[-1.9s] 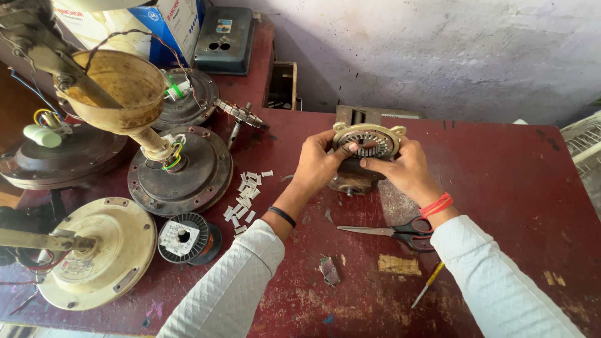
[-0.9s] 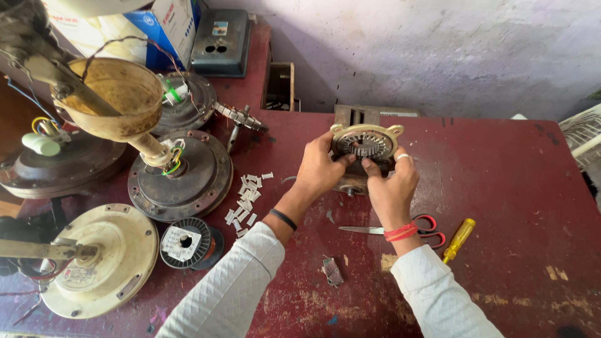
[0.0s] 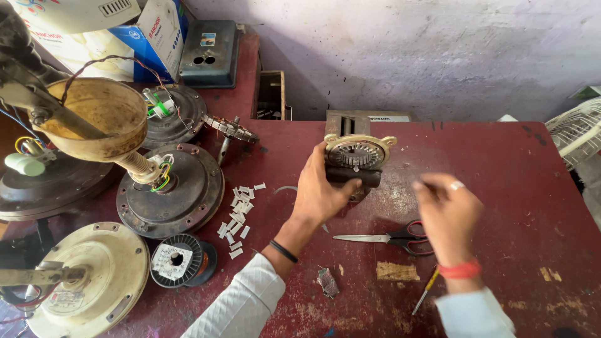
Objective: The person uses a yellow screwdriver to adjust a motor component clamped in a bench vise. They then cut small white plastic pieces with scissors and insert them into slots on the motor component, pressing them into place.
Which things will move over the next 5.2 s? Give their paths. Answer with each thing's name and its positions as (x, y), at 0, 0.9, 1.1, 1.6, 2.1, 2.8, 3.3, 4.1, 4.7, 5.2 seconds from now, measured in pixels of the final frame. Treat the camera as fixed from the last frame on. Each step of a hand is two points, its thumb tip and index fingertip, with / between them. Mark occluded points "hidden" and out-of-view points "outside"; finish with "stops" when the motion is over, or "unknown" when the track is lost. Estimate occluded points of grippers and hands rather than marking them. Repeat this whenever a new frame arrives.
round slotted motor stator: (358, 152) (316, 144) (305, 141) (319, 127) (322, 128) (319, 138) (329, 157) (342, 171) (349, 161) (351, 162)
dark metal bench vise: (350, 175) (344, 160) (339, 164) (353, 152) (353, 152) (355, 147) (353, 162) (336, 181) (331, 178) (333, 185)
yellow screwdriver: (431, 281) (431, 281) (431, 281) (431, 281) (431, 281) (431, 281) (431, 281) (431, 281) (431, 281) (440, 252)
left hand: (358, 179)/(327, 138) (323, 189)/(299, 116) (304, 191)/(292, 115) (341, 151)/(310, 95) (341, 151)/(307, 102) (339, 182)/(314, 111) (339, 203)/(303, 141) (332, 166)/(335, 162) (340, 166)/(343, 149) (343, 172)/(349, 167)
right hand: (418, 185)/(422, 178) (317, 236)/(324, 185) (299, 234)/(307, 191) (339, 149)/(333, 139) (337, 143)/(331, 136) (343, 170)/(335, 114) (325, 200)/(332, 164) (343, 200)/(366, 179) (386, 179)/(396, 161) (443, 233)/(475, 210)

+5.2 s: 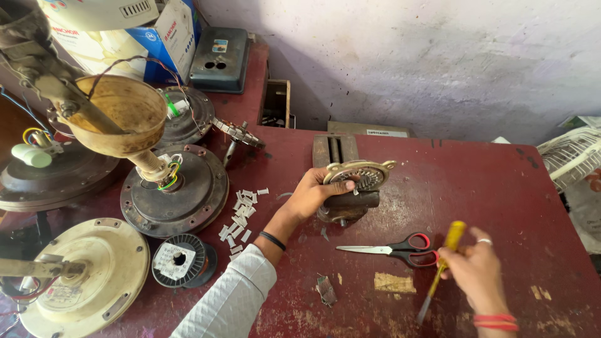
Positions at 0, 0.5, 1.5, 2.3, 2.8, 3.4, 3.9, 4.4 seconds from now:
round slotted motor stator: (360, 176) (357, 175) (357, 175) (343, 177) (346, 177) stops
yellow screwdriver: (441, 267) (414, 213) (390, 212) (329, 218) (326, 211) (379, 261) (381, 273) (384, 286)
left hand: (352, 185)/(357, 181) (354, 186)/(354, 181) (358, 186)/(353, 181) (347, 188)/(344, 182) (344, 188)/(344, 177) (341, 181)/(340, 163) (350, 167)/(350, 166) (351, 165)/(347, 163)
right hand: (442, 248)/(473, 228) (420, 210)/(464, 192) (385, 208)/(414, 191) (323, 220)/(318, 203) (323, 212)/(322, 192) (366, 255)/(374, 239) (334, 223)/(330, 227) (327, 223)/(331, 228)

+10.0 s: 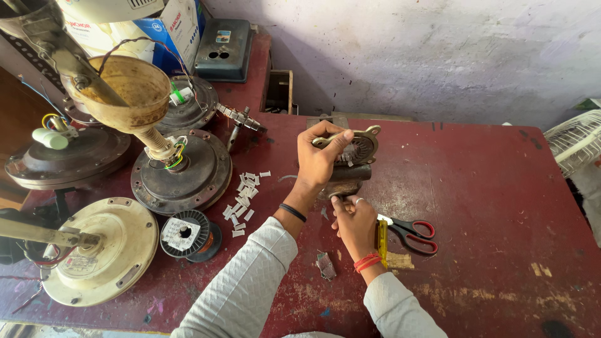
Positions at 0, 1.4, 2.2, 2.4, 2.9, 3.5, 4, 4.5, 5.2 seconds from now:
yellow screwdriver: (382, 252) (382, 252) (382, 252) (382, 252) (378, 264) (378, 233) (361, 174) (359, 180) (387, 180)
right hand: (334, 198)/(335, 206) (338, 197)/(337, 203) (337, 196)/(336, 205) (338, 193)/(338, 206) (357, 219)/(371, 208) (378, 211)/(385, 187) (367, 167)/(383, 141) (359, 168)/(369, 143) (400, 164)/(416, 148)

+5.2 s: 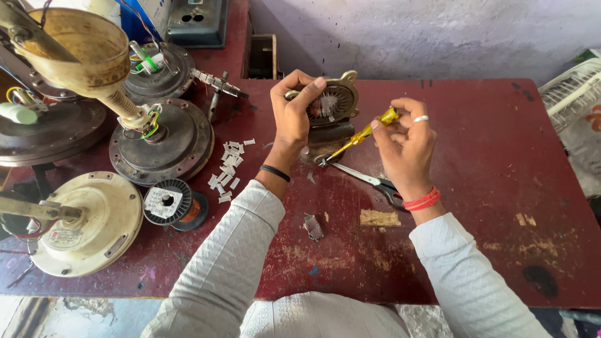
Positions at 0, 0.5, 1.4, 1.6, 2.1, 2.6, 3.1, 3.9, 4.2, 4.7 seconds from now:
yellow screwdriver: (362, 135) (360, 133) (393, 148) (393, 149) (347, 148) (347, 148) (349, 146) (395, 145) (394, 143) (288, 201)
left hand: (321, 80)/(318, 96) (322, 82)/(317, 97) (323, 82)/(319, 97) (324, 83)/(320, 97) (322, 82)/(319, 96) (324, 84)/(320, 96) (321, 84)/(318, 97) (322, 82)/(320, 94) (322, 82)/(320, 94) (320, 72)/(320, 81)
right hand: (377, 121)/(393, 104) (375, 118)/(390, 102) (431, 137)/(438, 129) (422, 129)/(431, 117) (316, 159)/(325, 168) (317, 161)/(325, 170) (350, 127)/(352, 121) (397, 148)/(412, 134) (392, 141)/(400, 133) (278, 218)/(275, 201)

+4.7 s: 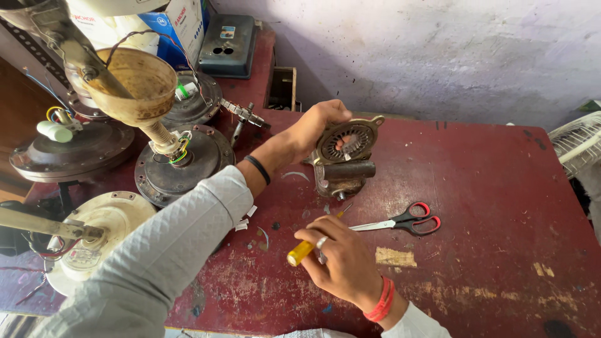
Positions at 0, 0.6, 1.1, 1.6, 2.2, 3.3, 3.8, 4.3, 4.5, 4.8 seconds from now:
yellow screwdriver: (316, 238) (301, 229) (297, 224) (295, 223) (291, 219) (292, 213) (288, 214) (286, 213) (286, 212) (293, 210)
left hand: (350, 114)/(349, 122) (358, 126)/(351, 129) (356, 125)/(350, 128) stops
right hand: (303, 253)/(302, 236) (282, 252)/(280, 231) (275, 249)/(273, 226) (273, 248)/(272, 225) (269, 238)/(268, 220) (272, 226)/(273, 216) (268, 228)/(269, 214) (264, 227)/(269, 217) (264, 228)/(268, 217) (270, 223)/(274, 213)

